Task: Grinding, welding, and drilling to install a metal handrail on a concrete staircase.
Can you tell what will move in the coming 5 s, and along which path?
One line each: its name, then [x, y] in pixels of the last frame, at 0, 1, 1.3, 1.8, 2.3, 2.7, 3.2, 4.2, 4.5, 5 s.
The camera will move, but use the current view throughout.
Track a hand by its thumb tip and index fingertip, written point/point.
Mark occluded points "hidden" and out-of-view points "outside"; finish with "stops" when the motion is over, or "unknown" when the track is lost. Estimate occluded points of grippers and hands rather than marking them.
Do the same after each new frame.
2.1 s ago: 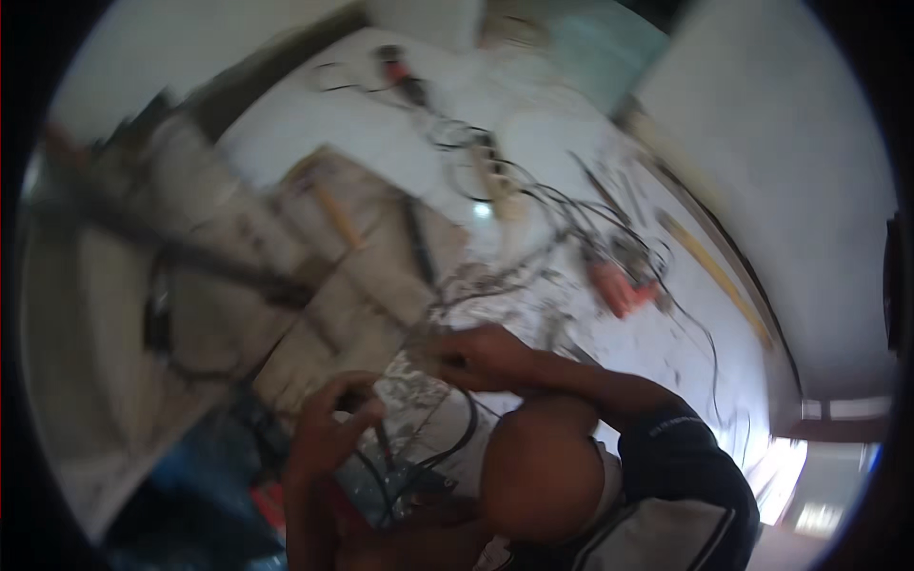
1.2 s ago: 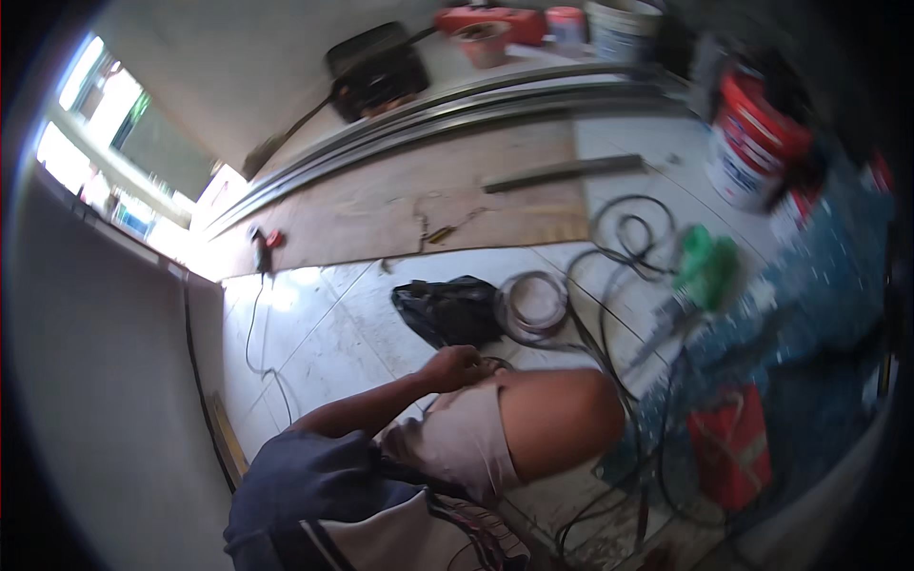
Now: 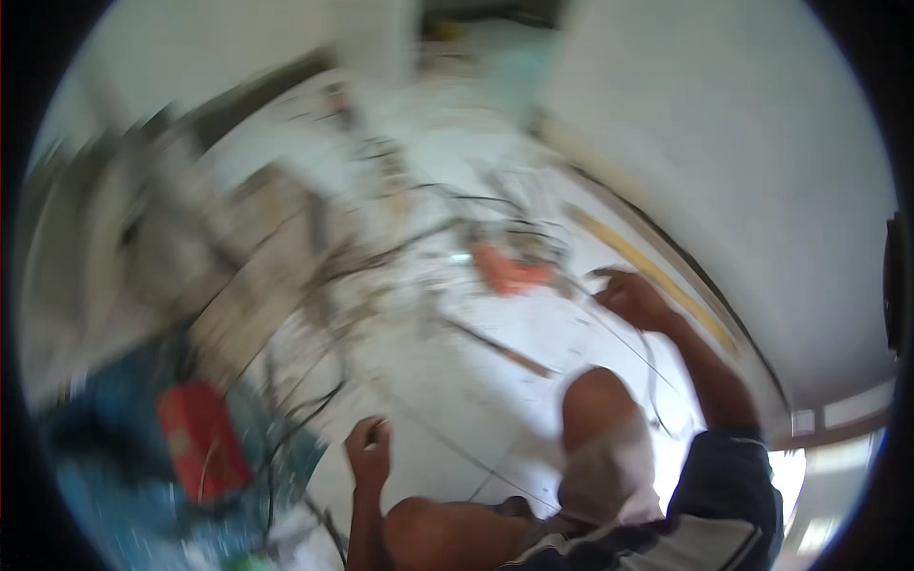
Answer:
red angle grinder with reddish-brown disc: hidden [737, 471] [753, 450] [725, 302] [112, 358] [156, 336] [205, 346] [227, 329] [217, 298] [191, 248]
left hand: [383, 429]/[378, 423] [478, 281]/[469, 270] [456, 275]/[438, 273] [441, 335]/[421, 325] [375, 295]/[365, 255] [209, 340]/[228, 319] [225, 381]/[234, 359] [235, 369]/[246, 344] [247, 347]/[259, 322] [252, 262]/[263, 264]
right hand: [597, 301]/[603, 298] [666, 435]/[676, 453] [623, 386]/[639, 383] [704, 351]/[702, 343] [363, 297]/[348, 251] [248, 353]/[243, 319] [255, 377]/[249, 363] [264, 352]/[264, 345] [279, 331]/[277, 315] [280, 262]/[271, 260]

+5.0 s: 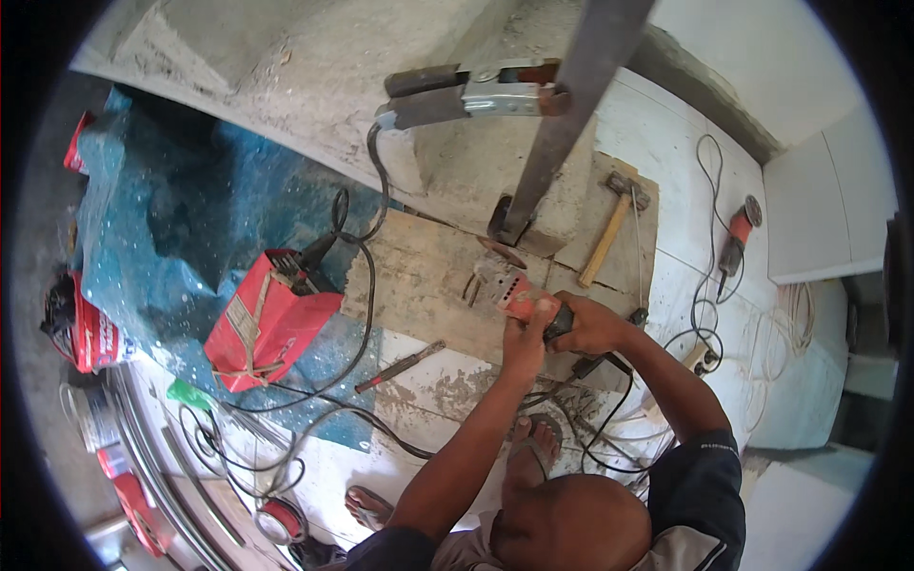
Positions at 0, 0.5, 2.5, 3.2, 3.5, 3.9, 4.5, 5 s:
red angle grinder with reddish-brown disc: [521, 298] [545, 283] [556, 273] stops
left hand: [539, 303]/[541, 299] [562, 286]/[565, 295] [562, 267]/[578, 278] [562, 264]/[577, 266] [572, 260]/[590, 273] [560, 260]/[583, 273] stops
right hand: [554, 351]/[551, 311] [574, 335]/[575, 298] [582, 311]/[579, 293] [579, 310]/[573, 290] [582, 308]/[581, 290] stops

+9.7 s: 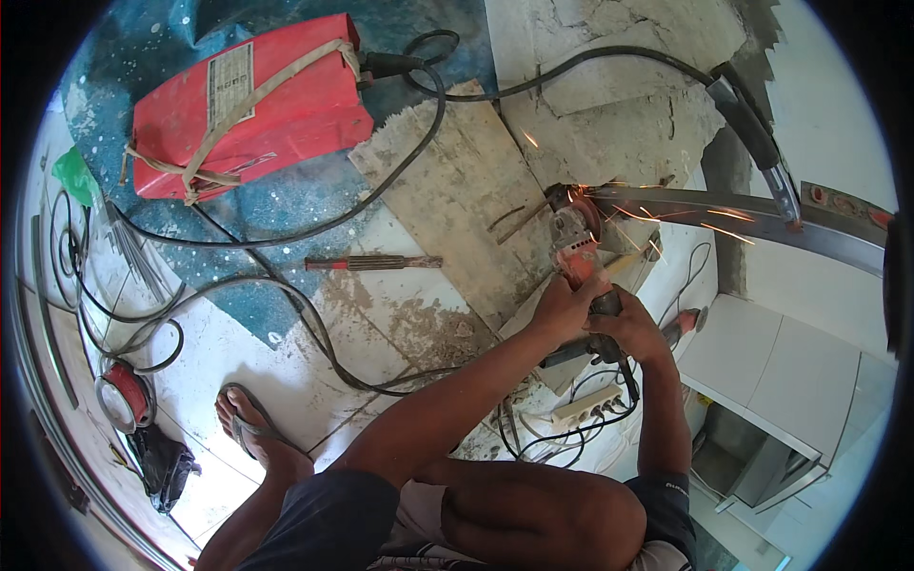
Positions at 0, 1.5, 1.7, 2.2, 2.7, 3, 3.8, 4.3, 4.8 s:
red angle grinder with reddish-brown disc: [581, 264] [581, 256] [578, 261] [587, 287] [583, 360] [597, 365] [572, 344] [548, 335] [557, 299]
left hand: [604, 275]/[599, 293] [600, 265]/[596, 277] [598, 260]/[595, 273] [590, 306]/[577, 302] [505, 235]/[495, 216] [498, 232]/[491, 216] [493, 236]/[481, 217] [488, 239]/[478, 219] [562, 289]/[549, 298]
right hand: [589, 325]/[591, 303] [589, 314]/[591, 291] [582, 315]/[584, 290] [585, 349]/[590, 317] [562, 410]/[571, 375] [570, 415]/[579, 385] [553, 400]/[563, 361] [538, 392]/[539, 354] [560, 357]/[563, 323]

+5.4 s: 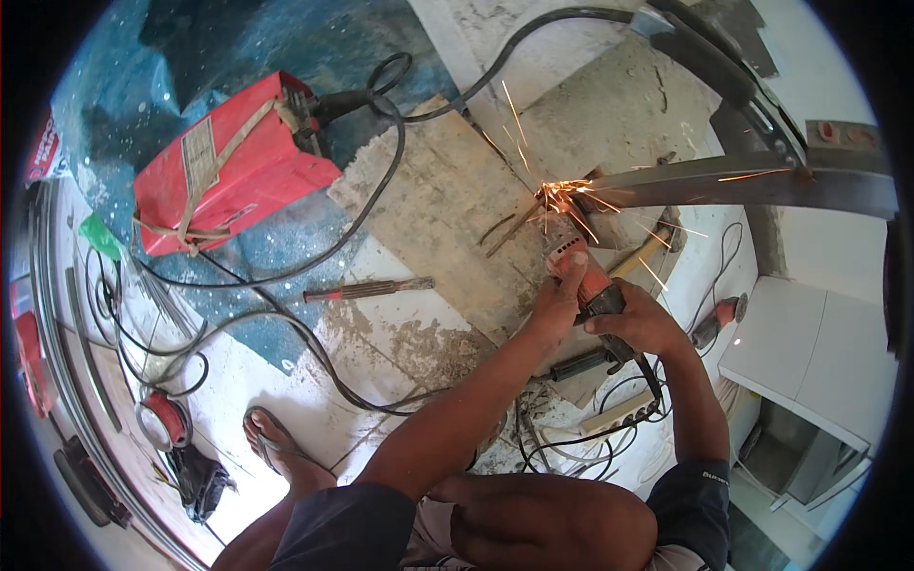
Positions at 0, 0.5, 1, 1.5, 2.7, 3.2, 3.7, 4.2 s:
red angle grinder with reddish-brown disc: [581, 270] [575, 265] [569, 265] [580, 268] [566, 276] [583, 280] [570, 297] [573, 360]
left hand: [579, 253]/[585, 272] [575, 249]/[595, 272] [577, 251]/[596, 271] [586, 260]/[593, 277] [564, 256]/[585, 255] [579, 253]/[600, 268] [555, 289]/[573, 281] [525, 334]/[557, 336]
right hand: [592, 330]/[596, 302] [587, 323]/[597, 296] [589, 322]/[592, 294] [588, 323]/[587, 296] [577, 316]/[574, 293] [594, 314]/[593, 292] [573, 367]/[584, 331] [533, 404]/[553, 365]

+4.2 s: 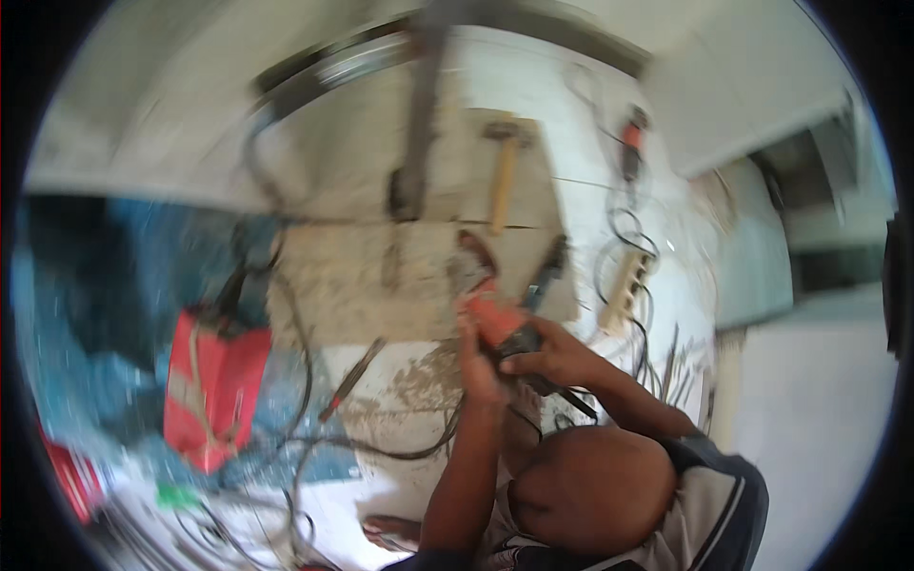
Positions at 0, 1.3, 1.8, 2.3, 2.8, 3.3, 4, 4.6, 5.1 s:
red angle grinder with reddish-brown disc: [493, 311] [580, 187] [576, 195] [578, 189] stops
left hand: [455, 323]/[489, 299] [416, 305]/[403, 308] [384, 329]/[368, 337] [411, 409]/[394, 396] [297, 518]/[296, 519] [269, 539]/[276, 534] [255, 488]/[252, 480] [303, 446]/[296, 426] [275, 455]/[271, 450]
right hand: [507, 362]/[509, 319] [575, 219]/[604, 197] [566, 226]/[594, 200] [576, 220]/[590, 210] [492, 278]/[483, 256] [378, 345]/[358, 334] [387, 418]/[398, 380] [422, 467]/[421, 407] [504, 494]/[500, 482]

